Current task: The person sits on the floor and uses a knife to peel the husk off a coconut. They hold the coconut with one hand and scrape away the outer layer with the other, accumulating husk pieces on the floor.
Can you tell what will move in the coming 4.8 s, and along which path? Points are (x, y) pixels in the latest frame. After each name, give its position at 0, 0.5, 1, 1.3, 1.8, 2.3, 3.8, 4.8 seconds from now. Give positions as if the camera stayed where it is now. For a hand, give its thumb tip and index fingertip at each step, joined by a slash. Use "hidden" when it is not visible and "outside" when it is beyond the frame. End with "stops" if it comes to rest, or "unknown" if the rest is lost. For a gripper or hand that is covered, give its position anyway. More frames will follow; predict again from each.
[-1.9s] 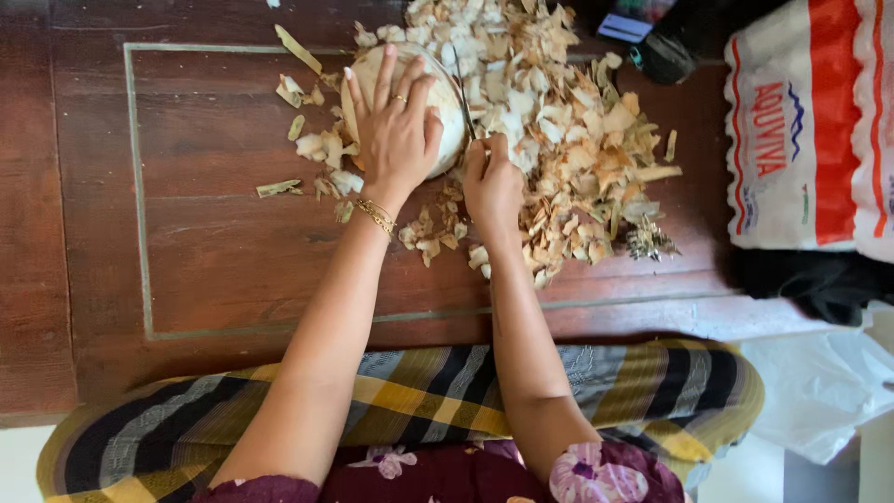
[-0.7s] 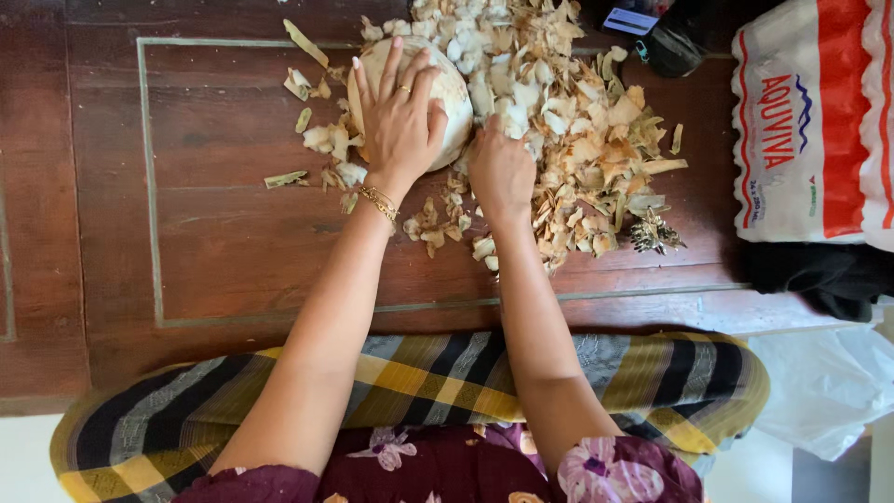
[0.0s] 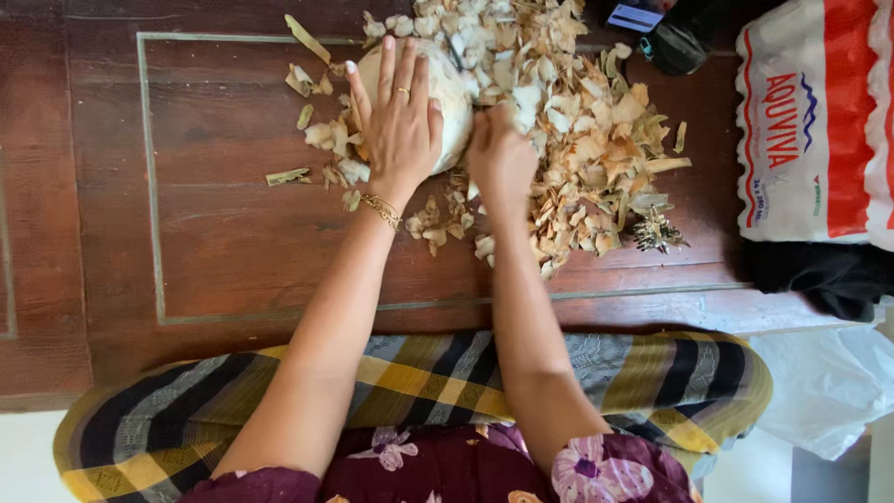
dark-bladed knife: (467, 84) (467, 88) (459, 93) (470, 83) (462, 78) (473, 82) (471, 90) (465, 109)
left hand: (432, 97)/(419, 54) (430, 99)/(420, 62) (436, 89)/(389, 45) (435, 94)/(394, 51) (433, 89)/(403, 43) stops
right hand: (482, 110)/(487, 121) (483, 108)/(490, 120) (476, 120)/(484, 130) (489, 100)/(492, 112) (478, 98)/(481, 107) (493, 110)/(496, 122) (488, 114)/(495, 123) (480, 140)/(479, 152)

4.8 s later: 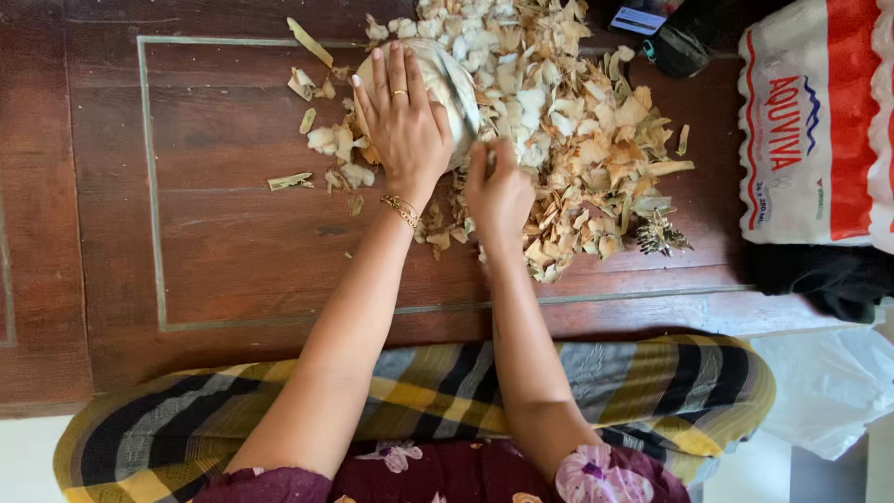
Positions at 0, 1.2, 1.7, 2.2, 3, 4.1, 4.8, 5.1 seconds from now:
dark-bladed knife: (468, 112) (468, 100) (469, 101) (442, 117) (456, 107) (434, 108) (440, 102) (437, 99)
left hand: (427, 92)/(404, 52) (427, 90)/(403, 48) (430, 91)/(416, 58) (418, 93)/(397, 55) (416, 101)/(400, 61) (421, 101)/(402, 71) (419, 109)/(389, 63) (420, 107)/(386, 62)
right hand: (482, 142)/(482, 154) (482, 126)/(484, 134) (487, 128)/(489, 136) (468, 152)/(475, 160) (479, 131)/(483, 146) (458, 128)/(467, 136) (460, 122)/(471, 138) (460, 118)/(473, 133)

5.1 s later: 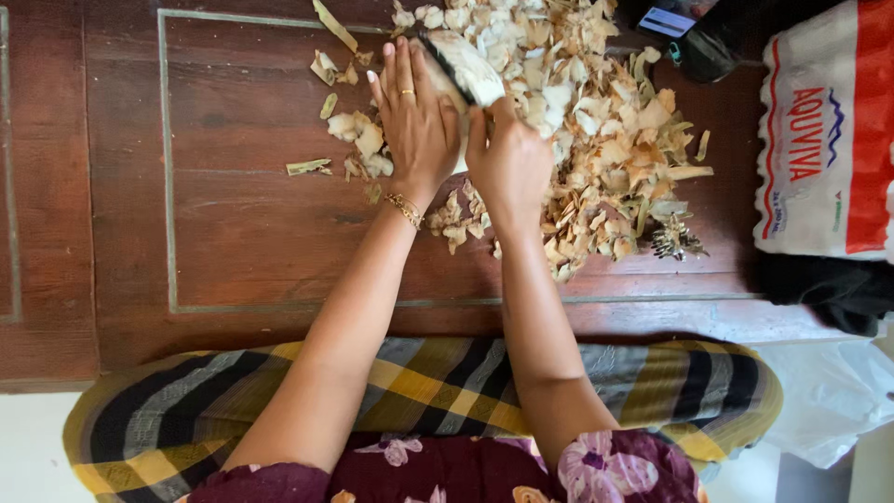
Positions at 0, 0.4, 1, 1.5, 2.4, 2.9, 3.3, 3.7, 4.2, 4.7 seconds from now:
dark-bladed knife: (458, 87) (471, 90) (466, 72) (487, 71) (500, 78) (516, 104) (516, 101) (520, 99) (456, 101) (486, 74)
left hand: (439, 94)/(407, 46) (438, 96)/(410, 48) (438, 91)/(409, 44) (438, 93)/(411, 46) (439, 96)/(412, 46) (439, 97)/(412, 50) (456, 102)/(416, 46) (487, 133)/(431, 67) (430, 85)/(413, 48) (433, 89)/(419, 50)
right hand: (481, 108)/(492, 124) (493, 112)/(500, 126) (489, 96)/(496, 111) (508, 85)/(514, 103) (515, 86)/(521, 90) (529, 122)/(530, 137) (527, 126)/(530, 136) (528, 125)/(528, 138) (477, 136)/(487, 146) (503, 97)/(502, 112)

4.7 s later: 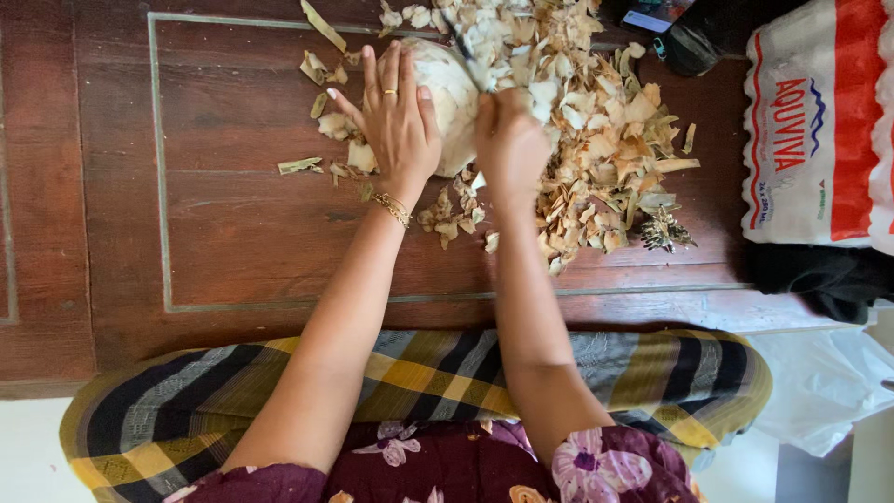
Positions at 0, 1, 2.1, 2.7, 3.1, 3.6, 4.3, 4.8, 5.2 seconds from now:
dark-bladed knife: (474, 70) (463, 90) (487, 90) (486, 83) (493, 71) (474, 88) (480, 108) (468, 90) (477, 84)
right hand: (492, 92)/(491, 108) (482, 123)/(492, 133) (507, 121)/(510, 137) (503, 113)/(504, 120) (508, 92)/(508, 105) (489, 114)/(491, 128) (499, 132)/(498, 144) (488, 126)/(493, 141) (496, 117)/(498, 135)

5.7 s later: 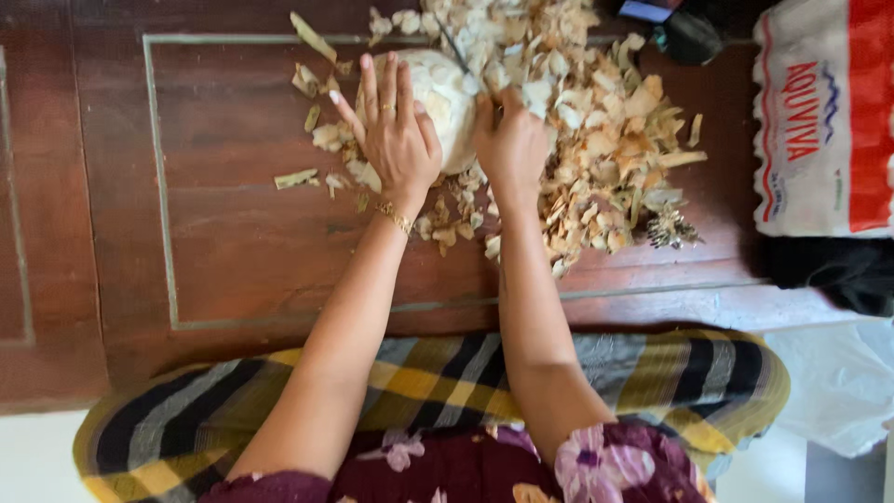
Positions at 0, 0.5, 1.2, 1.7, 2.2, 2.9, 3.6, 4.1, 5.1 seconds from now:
dark-bladed knife: (468, 71) (490, 106) (490, 78) (482, 104) (456, 106) (468, 107) (475, 70) (468, 100) (489, 88)
right hand: (489, 96)/(496, 107) (506, 133)/(505, 144) (505, 114)/(509, 128) (504, 140)/(504, 149) (476, 137)/(481, 153) (486, 143)/(489, 157) (497, 106)/(506, 124) (493, 137)/(498, 154) (510, 119)/(512, 134)

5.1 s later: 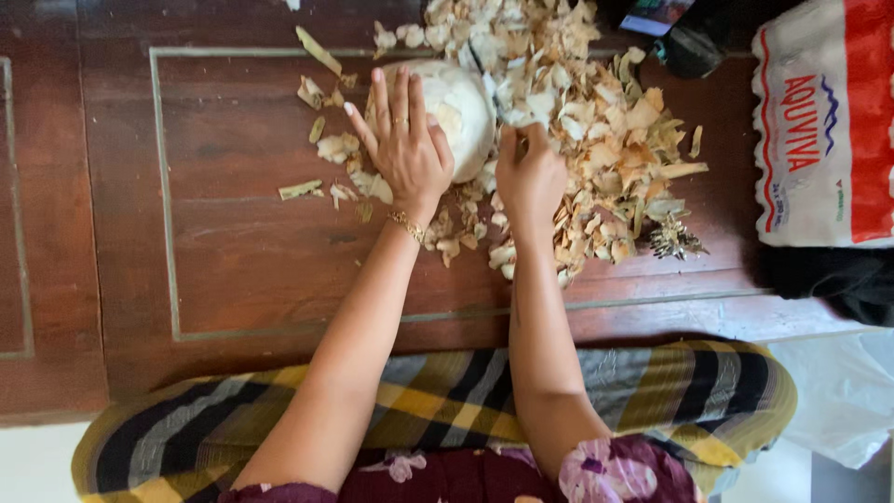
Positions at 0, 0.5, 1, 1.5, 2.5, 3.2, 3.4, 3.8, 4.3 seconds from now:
dark-bladed knife: (492, 95) (466, 96) (447, 113) (460, 112) (462, 84) (477, 106) (474, 86) (478, 74) (491, 78)
right hand: (512, 125)/(514, 140) (485, 115)/(492, 130) (469, 143)/(479, 158) (483, 144)/(490, 159) (483, 112)/(494, 125) (501, 138)/(507, 150) (498, 119)/(504, 127) (499, 94)/(509, 108) (510, 99)/(513, 113)

